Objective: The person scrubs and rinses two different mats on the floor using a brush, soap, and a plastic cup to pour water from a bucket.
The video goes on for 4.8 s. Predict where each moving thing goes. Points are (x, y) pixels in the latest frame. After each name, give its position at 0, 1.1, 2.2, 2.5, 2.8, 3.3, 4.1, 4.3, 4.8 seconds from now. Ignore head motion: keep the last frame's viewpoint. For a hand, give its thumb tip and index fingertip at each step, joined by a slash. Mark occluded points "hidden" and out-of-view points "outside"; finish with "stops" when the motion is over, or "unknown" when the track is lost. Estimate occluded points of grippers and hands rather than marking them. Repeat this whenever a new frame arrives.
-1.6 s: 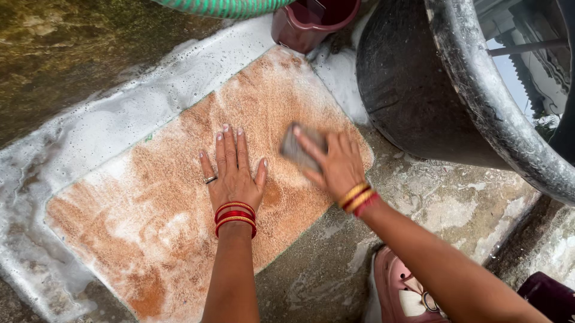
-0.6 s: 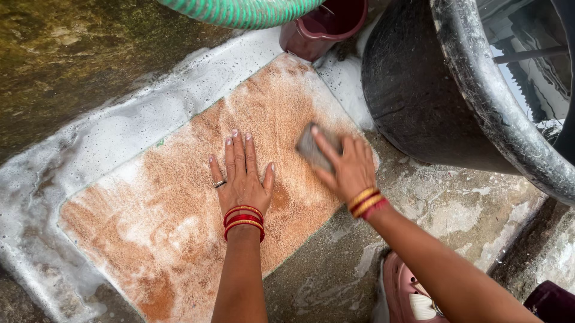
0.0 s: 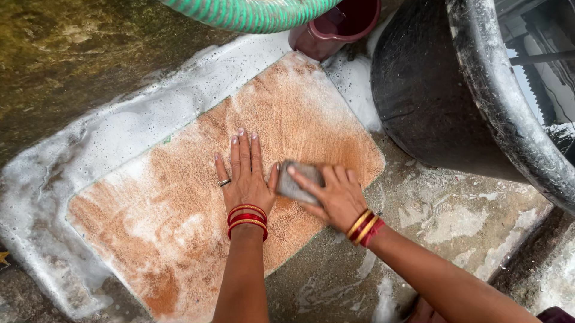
wooden scrub brush: (304, 182) (321, 175) (316, 145) (315, 143) (318, 106) (318, 145) (335, 175) stops
maroon plastic mug: (332, 25) (332, 25) (332, 25) (332, 25) (332, 25) (332, 25) outside outside (285, 157)
left hand: (277, 164)/(254, 133) (277, 159)/(254, 129) (278, 158)/(254, 126) (279, 157)/(255, 126) (279, 156)/(256, 124) (264, 153)/(254, 124) (260, 117)/(244, 79) (240, 155)/(224, 121) (237, 160)/(234, 154)
right hand: (302, 204)/(290, 173) (316, 196)/(305, 165) (312, 162)/(300, 134) (313, 164)/(306, 128) (314, 128)/(312, 83) (286, 147)/(287, 114) (305, 43)/outside (316, 22)/(313, 12) (292, 176)/(297, 152)

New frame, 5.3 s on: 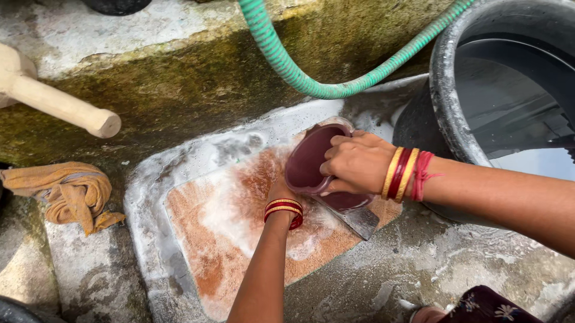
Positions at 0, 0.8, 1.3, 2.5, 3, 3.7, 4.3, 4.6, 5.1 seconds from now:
orange and blue mat: (274, 215) (274, 215) (274, 215) (274, 215) (276, 210) (297, 200) (296, 193) (296, 191) (291, 185)
maroon plastic mug: (325, 166) outside (507, 118) (473, 83) (270, 228) (310, 213) (305, 227) (313, 218) (338, 172)
left hand: (302, 195)/(300, 191) (518, 99)/(522, 52) (453, 146)/(486, 101) (340, 114)/(346, 113) (240, 202)/(243, 200) (283, 191)/(274, 181) (276, 202)/(264, 176) (290, 199)/(283, 171) (324, 195)/(324, 178)
right hand: (329, 195)/(333, 174) (567, 90)/outside (464, 158)/(465, 140) (487, 107)/(505, 97) (315, 257)/(301, 256) (356, 248)/(323, 245) (350, 266)/(330, 259) (352, 258)/(334, 249) (373, 209)/(348, 204)

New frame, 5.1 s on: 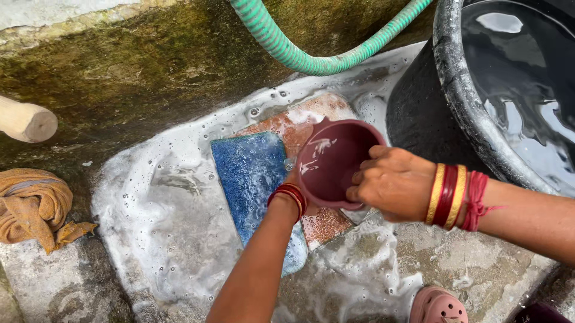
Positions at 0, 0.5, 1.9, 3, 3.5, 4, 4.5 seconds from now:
orange and blue mat: (283, 175) (283, 175) (286, 180) (280, 170) (273, 175) (286, 175) (297, 197)
wooden scrub brush: hidden (260, 164) (200, 198) stops
maroon plastic mug: (341, 165) (355, 165) (342, 180) (380, 173) (334, 208) (316, 202) (340, 183)
left hand: (317, 183)/(315, 165) (265, 183)/(233, 169) (262, 206)/(229, 193) (248, 163)/(226, 136) (292, 193)/(278, 156) (287, 177)/(280, 151) (280, 173)/(268, 168)
right hand: (381, 201)/(353, 198) (394, 199)/(362, 193) (372, 216)/(346, 209) (410, 217)/(377, 202) (366, 253)/(360, 243) (338, 245)/(340, 231) (355, 220)/(340, 210)

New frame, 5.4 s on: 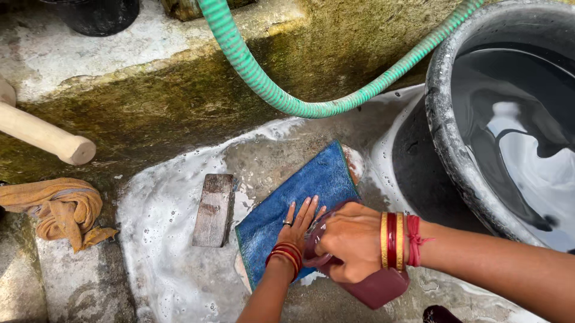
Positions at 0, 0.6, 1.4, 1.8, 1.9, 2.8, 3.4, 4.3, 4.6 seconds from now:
orange and blue mat: (298, 211) (302, 219) (326, 216) (287, 201) (286, 192) (283, 179) (299, 214) (293, 196) (290, 171)
maroon plastic mug: (355, 265) (317, 225) (191, 178) (174, 183) stops
left hand: (309, 224)/(319, 198) (304, 207)/(299, 178) (286, 216)/(289, 200) (273, 185)/(283, 171) (273, 173)/(284, 159) (280, 168)/(270, 152) (294, 194)/(288, 186) (293, 185)/(291, 189) (287, 143)/(277, 138)
right hand: (336, 270)/(337, 258) (300, 198)/(311, 196) (203, 206)/(193, 205) (285, 160)/(290, 154) (298, 152)/(306, 157) (284, 183)/(292, 161) (296, 188)/(305, 183) (304, 185)/(310, 181) (293, 146)/(303, 137)

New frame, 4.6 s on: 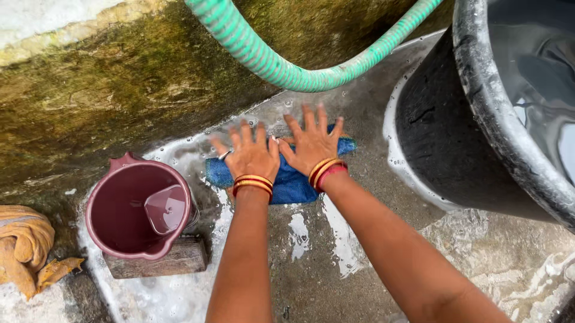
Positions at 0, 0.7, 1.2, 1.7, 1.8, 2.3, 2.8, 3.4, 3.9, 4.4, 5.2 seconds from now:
orange and blue mat: (283, 170) (293, 195) (291, 171) (292, 219) (292, 240) (283, 197) (285, 177) (305, 195) (300, 202) (335, 251) outside
left hand: (275, 137)/(261, 131) (293, 187)/(282, 179) (289, 182)/(278, 165) (295, 207)/(280, 184) (300, 228)/(287, 206) (280, 171)/(276, 180) (280, 198)/(265, 163) (263, 212)/(252, 171) (254, 223)/(239, 199) (254, 270)/(233, 247) outside
right hand: (282, 140)/(292, 126) (300, 181)/(309, 171) (313, 178)/(314, 168) (314, 201)/(320, 187) (312, 235)/(318, 216) (297, 163)/(303, 164) (312, 180)/(310, 162) (343, 181)/(325, 152) (343, 187)/(318, 160) (380, 221)/(345, 171) outside/(123, 314)

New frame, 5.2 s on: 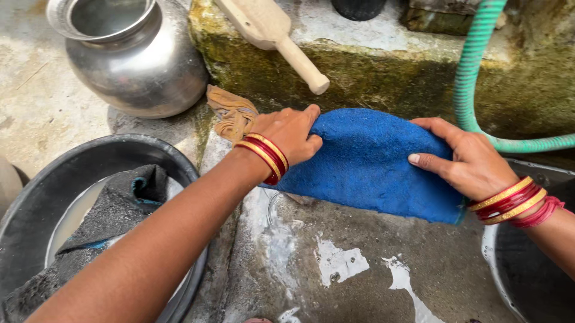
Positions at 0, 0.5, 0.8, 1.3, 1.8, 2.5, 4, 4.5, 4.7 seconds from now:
orange and blue mat: (368, 166) (248, 156) (239, 166) (241, 160) (214, 161) stops
dark grey mat with teal edging: (108, 224) (108, 224) (108, 224) (108, 224) (108, 224) (23, 293) (70, 302) (68, 298) (69, 289)
left hand: (314, 138)/(308, 119) (214, 117)/(218, 107) (218, 128)/(218, 116) (232, 162)/(228, 128) (179, 153)/(170, 114) (96, 279)/(63, 250) (153, 275)/(116, 233) (146, 273)/(99, 252) (138, 286)/(88, 252)
right hand: (409, 158)/(410, 125) (286, 161)/(289, 123) (274, 174)/(267, 140) (254, 194)/(251, 159) (206, 154)/(198, 110) (126, 237)/(77, 211) (136, 224)/(149, 212) (117, 197)/(75, 185) (124, 265)/(112, 230)

